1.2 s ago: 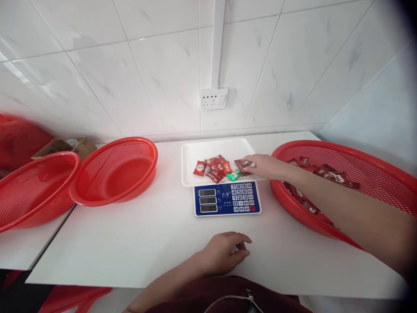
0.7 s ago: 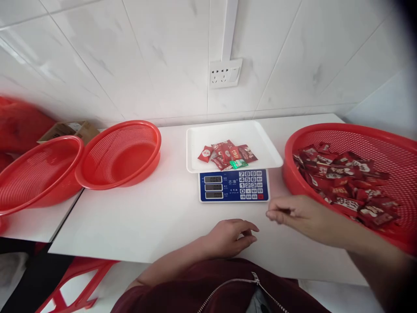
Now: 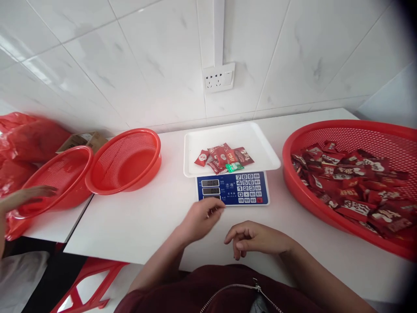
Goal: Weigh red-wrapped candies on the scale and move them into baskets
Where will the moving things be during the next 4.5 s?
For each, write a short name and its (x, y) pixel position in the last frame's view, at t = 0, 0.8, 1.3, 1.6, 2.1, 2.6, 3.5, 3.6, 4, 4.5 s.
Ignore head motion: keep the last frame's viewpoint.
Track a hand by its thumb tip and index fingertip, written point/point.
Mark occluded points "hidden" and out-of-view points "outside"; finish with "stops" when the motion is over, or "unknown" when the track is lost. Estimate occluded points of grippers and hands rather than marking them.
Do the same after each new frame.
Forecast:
red plastic colander basket: (124, 161) (124, 161) (123, 161) (136, 163) stops
red candy with round logo: (202, 158) (202, 158) (202, 158) (202, 158) (200, 153) (161, 142) (140, 184) stops
bunch of red candies: (218, 156) (218, 156) (218, 156) (218, 156) (218, 156) (218, 156) (218, 151) (218, 152) (186, 135) (148, 166)
left hand: (221, 209)/(225, 209) (213, 160)/(209, 138) (168, 154)/(159, 145) (192, 152)/(185, 142) (214, 160)/(212, 148) (167, 144)/(167, 140) (217, 152)/(211, 147) (218, 155)/(211, 151) (183, 138)/(179, 141) (243, 169)/(247, 151)
right hand: (236, 246)/(226, 246) (228, 237)/(220, 232) (229, 240)/(220, 234) (228, 236)/(220, 230) stops

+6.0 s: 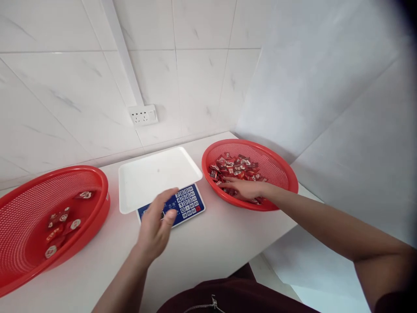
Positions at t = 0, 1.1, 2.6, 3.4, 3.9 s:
left hand: (172, 209)/(177, 192) (183, 210)/(188, 204) (195, 309)/(217, 265) outside/(220, 280) outside/(222, 284)
right hand: (236, 197)/(219, 185) (231, 170)/(225, 167) (158, 173)/(158, 170) (161, 163)/(163, 160) (165, 150)/(169, 154)

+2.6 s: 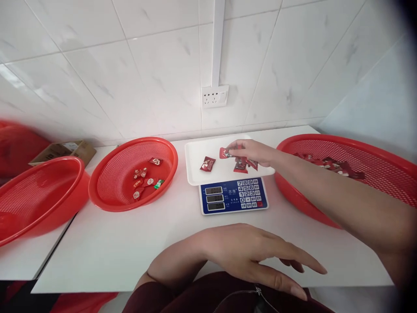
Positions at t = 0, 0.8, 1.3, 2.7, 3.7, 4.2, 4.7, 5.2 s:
red candy with pale label: (253, 163) (250, 155) (250, 165) stops
dark red candy with white logo: hidden hidden (246, 147) (222, 164) stops
red and grey candy: hidden hidden hidden (319, 167) (242, 157) (238, 159) stops
large red packet with white emblem: hidden hidden hidden hidden (267, 230) (263, 236) (271, 248) (255, 235)
red packet with long white label: hidden hidden hidden hidden (268, 203) (269, 203) (290, 217) (271, 180)
left hand: (305, 304)/(335, 273) outside/(335, 291) outside/(330, 296) outside/(326, 285) (274, 204)/(273, 201) (281, 218)/(273, 190) (300, 226)/(300, 219) (284, 211)/(275, 230)
right hand: (228, 154)/(227, 151) (231, 145)/(232, 142) (237, 132)/(240, 137) (310, 168)/(307, 164) (242, 159)/(238, 156) unknown

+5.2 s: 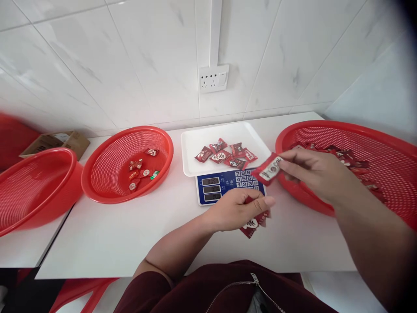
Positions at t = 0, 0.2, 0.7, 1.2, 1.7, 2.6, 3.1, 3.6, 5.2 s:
large red packet with white emblem: (251, 224) (259, 244) (265, 244) (267, 238) (265, 234) (369, 198) (369, 198) hidden hidden
red packet with long white label: (270, 170) (232, 162) (212, 163) stops
small orange-red candy: hidden hidden hidden hidden hidden hidden hidden (269, 151) (222, 149)
left hand: (282, 203)/(271, 221) (300, 230)/(277, 242) (302, 270)/(288, 267) (301, 256)/(286, 256) (306, 239)/(300, 245) (279, 212)/(282, 191) (293, 229)/(294, 208) (298, 238)/(300, 217) (302, 288)/(312, 263)
right hand: (274, 164)/(270, 167) (240, 155)/(234, 153) (242, 168)/(236, 165) (253, 192)/(247, 193) (269, 260)/(255, 253) (351, 172)/(334, 170) (340, 161)/(345, 163) (273, 144)/(273, 147) unknown

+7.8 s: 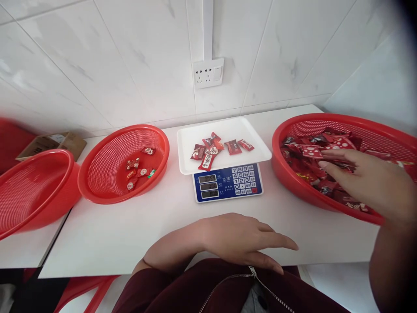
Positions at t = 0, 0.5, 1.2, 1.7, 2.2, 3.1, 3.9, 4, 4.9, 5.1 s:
red plastic colander basket: (34, 191) (34, 191) (34, 191) (104, 163) (130, 163) stops
red and black candy: (198, 152) (198, 152) (198, 152) (198, 152) (201, 150) (180, 142) (137, 158) stops
dark red candy with white logo: (212, 150) (212, 150) (212, 150) (212, 150) (212, 150) (212, 150) (216, 146) (216, 147) (187, 168) (186, 163)
red packet with long white label: (207, 161) (207, 161) (207, 161) (207, 161) (208, 156) (187, 157) (153, 163) stops
small orange-red candy: (218, 145) (218, 145) (218, 145) (218, 145) (218, 145) (218, 145) (219, 143) (215, 144) (140, 179) (140, 179)
left hand: (290, 275)/(299, 250) (218, 170)/(219, 165) (198, 146)/(187, 129) (151, 167)/(142, 162) (223, 151)/(212, 136) (193, 141)/(187, 128) (222, 151)/(229, 145) (218, 149)/(225, 146) (194, 176)/(197, 170) (189, 172)/(198, 168)
right hand: (320, 164)/(320, 156) (237, 208)/(231, 208) (234, 216)/(227, 216) (234, 220)/(226, 219) (234, 217)/(226, 214) (234, 218)/(227, 218) stops

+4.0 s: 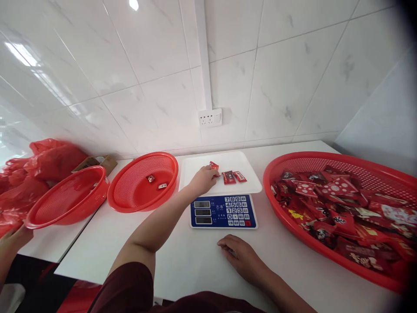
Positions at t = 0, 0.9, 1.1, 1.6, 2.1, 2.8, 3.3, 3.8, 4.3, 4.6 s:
small red candy: (214, 166) (214, 166) (214, 166) (214, 166) (214, 166) (208, 171) (170, 178) (131, 186) stops
dark red candy with white logo: (214, 176) (188, 192) (188, 188) (187, 187) (193, 181) (157, 193) stops
red and grey candy: (229, 177) (229, 177) (229, 177) (229, 177) (229, 177) (229, 177) (229, 177) (228, 177) (160, 181) hidden
small orange-red candy: (216, 173) (149, 197) stops
left hand: (213, 178)/(220, 176) (188, 199)/(193, 195) (185, 196)/(193, 193) (188, 196)/(194, 193) (191, 186)/(196, 186) (197, 209)/(200, 207) (189, 211)/(193, 207) (191, 214)/(195, 212) (190, 213)/(194, 210) (192, 216)/(195, 213)
right hand: (223, 249)/(217, 248) (223, 249)/(217, 249) (223, 249)/(217, 249) (222, 248)/(217, 249) (225, 228)/(219, 227) (211, 173)/(205, 170) (181, 156)/(182, 145) (228, 178)/(223, 176) (185, 169)/(183, 158) (234, 176)/(237, 171)

